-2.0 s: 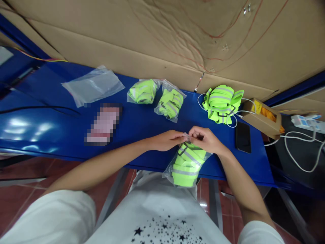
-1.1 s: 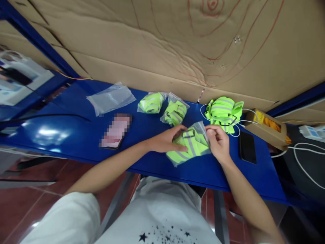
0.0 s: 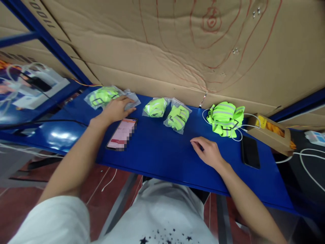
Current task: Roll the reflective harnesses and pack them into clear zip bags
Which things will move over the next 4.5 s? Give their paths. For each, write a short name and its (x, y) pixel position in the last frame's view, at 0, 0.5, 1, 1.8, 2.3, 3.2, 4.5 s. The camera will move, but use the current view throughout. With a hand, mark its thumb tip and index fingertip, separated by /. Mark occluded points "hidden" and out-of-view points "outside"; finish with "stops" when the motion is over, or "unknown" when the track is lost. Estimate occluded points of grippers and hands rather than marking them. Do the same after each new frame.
clear zip bag: (128, 100) (127, 100) (126, 102) (187, 117) (154, 91) (146, 108) (146, 108)
neon yellow reflective harness with black buckle: (225, 115) (225, 115) (225, 115) (225, 115) (225, 113) (210, 130) (177, 127)
left hand: (139, 108)/(137, 103) (128, 108)/(129, 99) (118, 113)/(119, 109) (175, 116)/(178, 109) (142, 91)/(135, 88) (197, 143)/(203, 101) unknown
right hand: (194, 143)/(191, 142) (194, 143)/(191, 142) (194, 142)/(191, 142) (199, 139)/(200, 128) (213, 125)/(219, 110) (226, 119)/(209, 118) (197, 167)/(200, 150)

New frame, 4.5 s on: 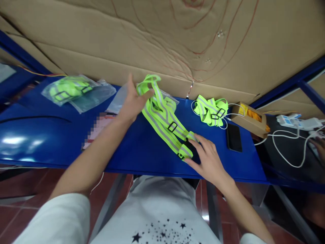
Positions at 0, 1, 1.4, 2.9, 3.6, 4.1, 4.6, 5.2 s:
neon yellow reflective harness with black buckle: (164, 121) (160, 138) (150, 138) (174, 124) (169, 138) (181, 133) (179, 137) (187, 126)
right hand: (186, 159)/(188, 142) (202, 164)/(211, 153) (207, 155)/(203, 147) (317, 139)/(301, 130) (291, 152)/(300, 147) (210, 137)/(199, 118) (199, 138)/(188, 115) (210, 127)/(210, 76)

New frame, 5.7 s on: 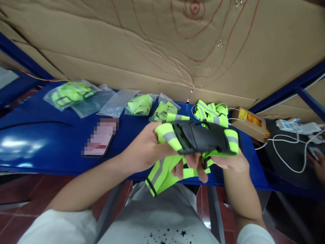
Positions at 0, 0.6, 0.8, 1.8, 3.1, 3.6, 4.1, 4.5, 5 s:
neon yellow reflective harness with black buckle: (188, 149) (185, 137) (185, 139) (182, 152) (178, 156) (179, 157) (178, 157) (178, 147) (172, 136)
left hand: (190, 147)/(192, 155) (200, 128)/(196, 114) (202, 129)/(196, 113) (196, 140)/(197, 133) (188, 142)/(193, 143) (189, 154)/(194, 153) (186, 152)/(190, 147) (186, 137)/(188, 133) (176, 124)/(176, 124)

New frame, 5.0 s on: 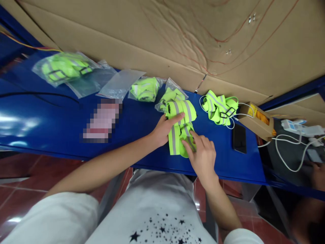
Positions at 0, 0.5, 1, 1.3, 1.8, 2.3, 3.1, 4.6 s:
neon yellow reflective harness with black buckle: (180, 126) (178, 122) (187, 139) (192, 128) (186, 132) (192, 139) (194, 127) (206, 118)
left hand: (188, 114)/(185, 114) (184, 109)/(181, 106) (191, 126)/(190, 121) (194, 135)/(196, 129) (191, 136)/(196, 134) (191, 152)/(196, 142) (184, 125)/(191, 120) (127, 90)/(129, 78)
right hand: (187, 140)/(190, 134) (188, 153)/(178, 141) (187, 124)/(184, 112) (188, 121)/(193, 104) (193, 133)/(186, 121) (204, 141)/(198, 112) (196, 136)/(190, 118) (207, 118)/(209, 109)

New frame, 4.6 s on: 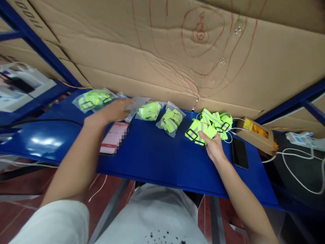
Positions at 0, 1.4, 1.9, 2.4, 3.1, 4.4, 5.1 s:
clear zip bag: (133, 107) (176, 134) (176, 142) (180, 137) (179, 139) (181, 138) (174, 153)
neon yellow reflective harness with black buckle: (200, 131) (182, 159) (189, 160) (208, 136) (201, 143) (176, 135) (171, 157)
left hand: (135, 112)/(137, 103) (183, 138)/(189, 137) (169, 164)/(191, 135) (188, 157)/(195, 126) (195, 159)/(198, 131) (197, 144)/(204, 128) (191, 146)/(190, 147)
right hand: (200, 132)/(203, 124) (185, 166)/(177, 156) (191, 169)/(183, 155) (207, 133)/(206, 129) (198, 140)/(199, 136) (193, 145)/(192, 144) (192, 145)/(190, 142)

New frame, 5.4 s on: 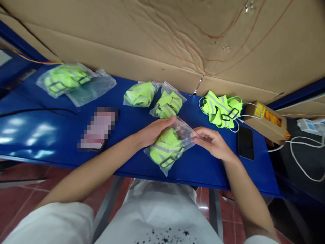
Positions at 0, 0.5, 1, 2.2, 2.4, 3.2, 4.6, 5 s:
clear zip bag: (170, 144) (172, 143) (174, 145) (177, 158) (178, 159) (178, 162) (175, 167) (169, 169)
neon yellow reflective harness with black buckle: (167, 148) (168, 147) (171, 150) (175, 161) (175, 163) (173, 164) (169, 169) (162, 169)
left hand: (178, 117)/(183, 129) (175, 115)/(180, 120) (179, 119)/(184, 122) (189, 134)/(193, 134) (188, 134)/(192, 136) (189, 138)/(187, 140) (189, 143)/(194, 133) (190, 148)/(186, 149)
right hand: (194, 140)/(193, 136) (195, 133)/(200, 136) (195, 133)/(197, 135) (189, 137)/(191, 140) (188, 137)/(191, 140) (193, 142)/(191, 142) (190, 144)/(188, 146) (188, 153)/(188, 150)

